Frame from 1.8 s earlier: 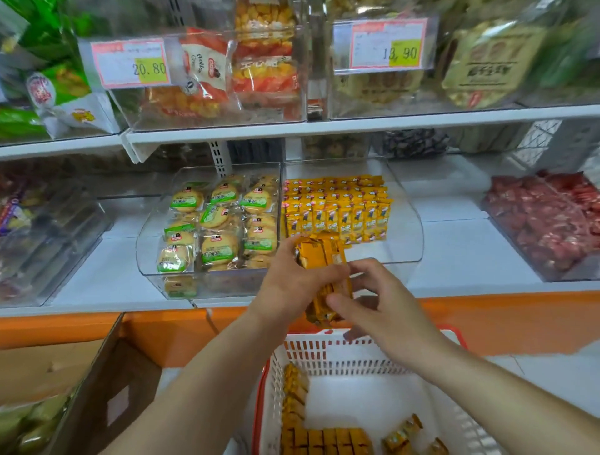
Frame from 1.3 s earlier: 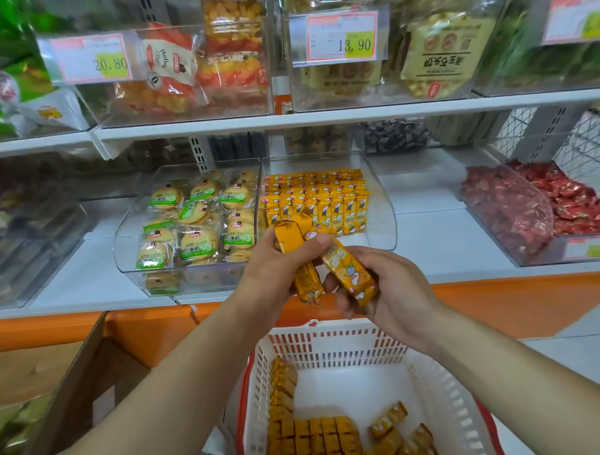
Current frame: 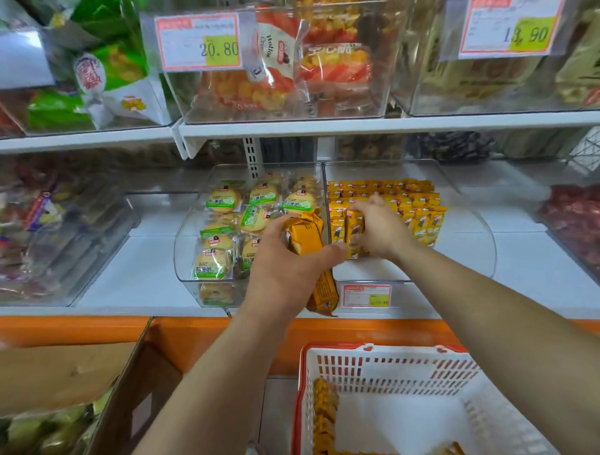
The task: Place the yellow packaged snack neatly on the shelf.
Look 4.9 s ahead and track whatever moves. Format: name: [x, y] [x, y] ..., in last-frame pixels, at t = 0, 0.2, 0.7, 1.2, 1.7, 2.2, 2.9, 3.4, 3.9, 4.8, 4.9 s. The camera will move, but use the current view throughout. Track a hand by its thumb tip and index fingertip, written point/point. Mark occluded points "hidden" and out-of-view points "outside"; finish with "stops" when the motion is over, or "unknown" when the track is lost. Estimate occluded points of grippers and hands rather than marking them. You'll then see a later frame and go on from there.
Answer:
yellow snack pack: [322, 272] [331, 272] [381, 287] [434, 281] [433, 275] [449, 263] [385, 230] [367, 240] [384, 243] stops
yellow snack pack: [305, 246] [318, 246] [374, 262] [414, 263] [405, 261] [376, 258] [328, 258] [331, 260] [420, 278] [424, 234] [417, 225]
left hand: [343, 240]/[316, 223] [355, 240]/[322, 219] [411, 261]/[378, 241] [436, 264]/[404, 231] [428, 276]/[400, 229] [396, 260]/[372, 239] [342, 261]/[323, 234] [340, 252]/[324, 228] [431, 294]/[412, 245] [395, 257]/[372, 228] [366, 249]/[334, 223]
right hand: [352, 241]/[349, 207] [352, 242]/[351, 213] [411, 322]/[401, 273] [435, 297]/[430, 273] [428, 287]/[441, 237] [461, 262]/[472, 261] [385, 229]/[397, 204] [370, 240]/[372, 212] [435, 257]/[424, 223] [425, 221]/[428, 201] [417, 212]/[419, 195]

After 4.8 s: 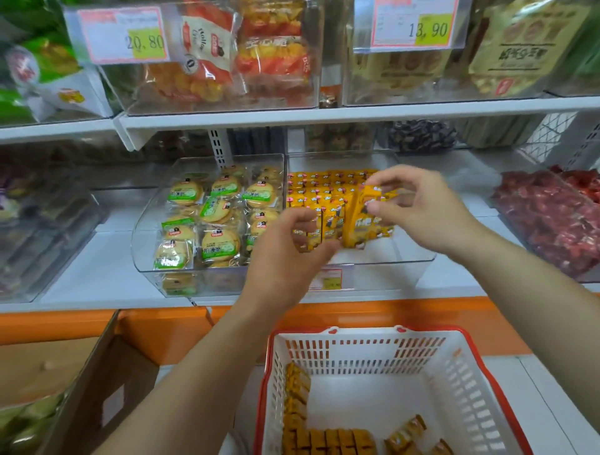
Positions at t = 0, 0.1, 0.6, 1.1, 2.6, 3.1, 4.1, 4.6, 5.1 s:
yellow snack pack: [360, 217] [362, 211] [343, 229] stops
yellow snack pack: hidden hidden hidden hidden [398, 440] [397, 427] [390, 393] [447, 385] [453, 303]
yellow snack pack: hidden hidden hidden hidden [388, 429] [390, 411] [377, 385] [403, 345] [383, 289]
yellow snack pack: hidden hidden hidden hidden [364, 431] [367, 423] [364, 387] [385, 340] [360, 284]
yellow snack pack: hidden hidden hidden hidden [367, 448] [370, 444] [359, 377] [374, 327] [346, 278]
left hand: [337, 240]/[318, 214] [312, 234]/[284, 210] [312, 258]/[283, 248] [350, 298]/[337, 282] outside/[363, 423] [377, 428]/[360, 407] [378, 361]/[375, 372] [427, 339]/[414, 331] [406, 275]/[386, 263]
right hand: [366, 206]/[366, 187] [366, 198]/[365, 182] [342, 219]/[344, 201] [383, 279]/[385, 262] [392, 452]/[395, 420] [386, 432]/[398, 413] [382, 378]/[374, 378] [438, 370]/[414, 333] [425, 266]/[400, 259]

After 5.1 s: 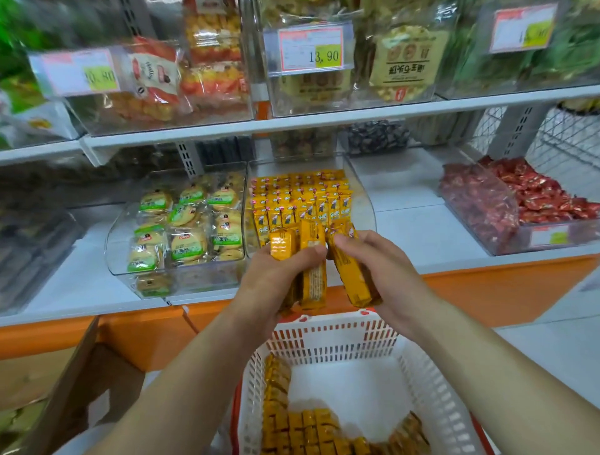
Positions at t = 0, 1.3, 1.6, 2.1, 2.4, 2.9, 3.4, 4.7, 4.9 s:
yellow snack pack: [352, 265] [312, 220] [314, 226] [310, 220] stops
yellow snack pack: [313, 265] [262, 239] [270, 242] [287, 248] [304, 252] [321, 243] [353, 233] [330, 213] [327, 222]
yellow snack pack: [294, 263] [244, 240] [251, 244] [271, 250] [288, 255] [291, 250] [287, 252] [269, 241] [259, 242]
yellow snack pack: [282, 258] [233, 235] [241, 237] [258, 242] [274, 247] [272, 248] [265, 248] [246, 239] [236, 240]
left hand: [325, 250]/[318, 245] [267, 223]/[267, 220] [276, 226]/[275, 222] [296, 232]/[292, 229] [314, 234]/[312, 233] [305, 241]/[304, 236] [293, 240]/[291, 237] [272, 224]/[272, 224] [261, 225]/[261, 225]
right hand: [333, 239]/[328, 240] [312, 213]/[310, 199] [316, 219]/[312, 205] [297, 240]/[296, 224] [297, 267]/[300, 225] [316, 241]/[310, 227] [349, 231]/[349, 201] [332, 211]/[329, 192] [335, 216]/[324, 204]

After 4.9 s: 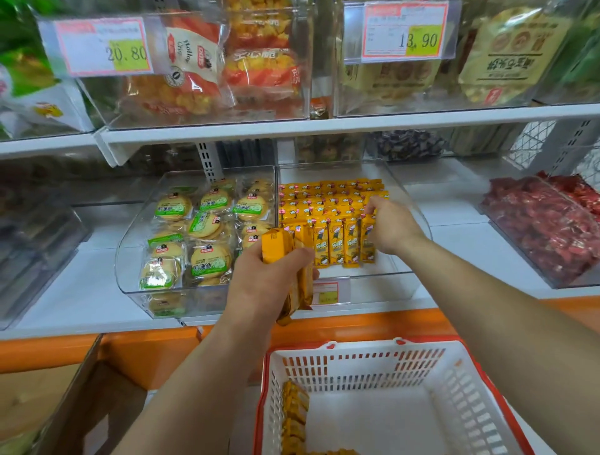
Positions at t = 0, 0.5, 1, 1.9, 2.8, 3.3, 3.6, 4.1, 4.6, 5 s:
yellow snack pack: [305, 266] [317, 264] [425, 303] [412, 294] [382, 237] [387, 239] stops
yellow snack pack: [277, 263] [290, 265] [381, 305] [355, 288] [330, 274] [346, 277] [386, 284] [381, 289] [438, 257] [452, 246]
left hand: [309, 246]/[308, 245] [323, 245]/[323, 245] [436, 309]/[433, 295] [380, 279]/[382, 273] [340, 260]/[345, 253] [370, 263]/[358, 258] [425, 299]/[403, 276] [399, 274]/[371, 258] [388, 243]/[386, 234] [395, 233]/[380, 206]
right hand: [377, 233]/[366, 218] [372, 256]/[374, 229] [428, 269]/[422, 276] [416, 294]/[417, 261] [379, 229]/[374, 213] [388, 241]/[385, 226] [397, 277]/[397, 251] [397, 282]/[400, 262] [457, 245]/[460, 219] [473, 234]/[477, 212]

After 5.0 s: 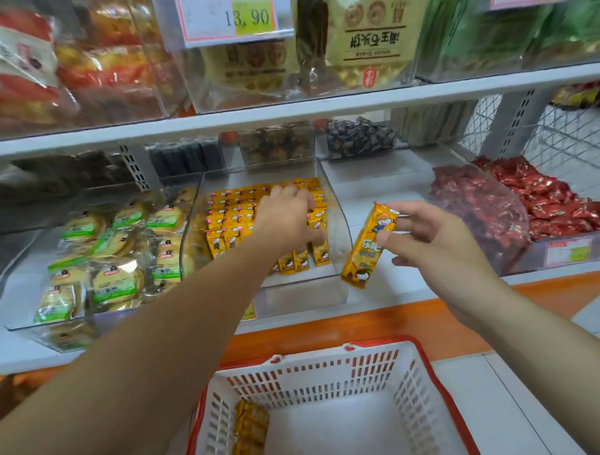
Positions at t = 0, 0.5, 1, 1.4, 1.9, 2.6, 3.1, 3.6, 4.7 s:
yellow snack pack: [369, 245] [324, 214] [325, 230] [325, 234] [325, 234] [325, 234] [325, 234] [325, 234] hidden
left hand: [327, 234]/[310, 207] [314, 240]/[301, 216] [315, 239]/[299, 206] [304, 256]/[296, 192] [329, 245]/[319, 186] [295, 255]/[287, 192] [315, 309]/[315, 285] outside/[323, 438] outside
right hand: [378, 231]/[379, 207] [324, 207]/[317, 192] [318, 220]/[318, 214] [323, 235]/[325, 189] [325, 245]/[333, 189] [324, 247]/[333, 190] [337, 266]/[344, 223] [372, 443]/[372, 417] outside

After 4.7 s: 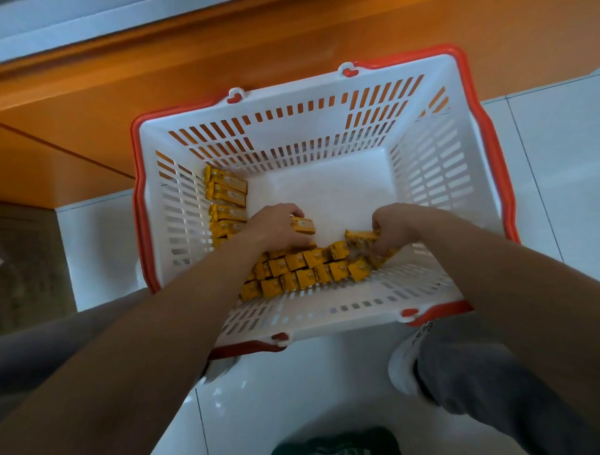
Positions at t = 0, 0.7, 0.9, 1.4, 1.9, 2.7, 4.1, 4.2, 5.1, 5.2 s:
yellow snack pack: [364, 246] [333, 231] [333, 229] [333, 227] [332, 228] [331, 186] hidden hidden outside hidden
yellow snack pack: [360, 235] [318, 205] [321, 204] [323, 203] [317, 204] [318, 168] hidden hidden hidden hidden
bunch of yellow snack packs: [300, 226] [301, 226] [298, 218] [301, 219] [299, 208] [292, 175] hidden hidden hidden hidden
left hand: [313, 237]/[303, 215] [312, 246]/[302, 212] [307, 230]/[299, 204] [302, 237]/[299, 207] [317, 230]/[296, 191] [303, 144]/[285, 151] unknown
right hand: [371, 255]/[382, 234] [310, 210]/[313, 215] [315, 209]/[315, 212] [317, 207]/[315, 205] [314, 211]/[309, 197] [321, 168]/[305, 151] unknown

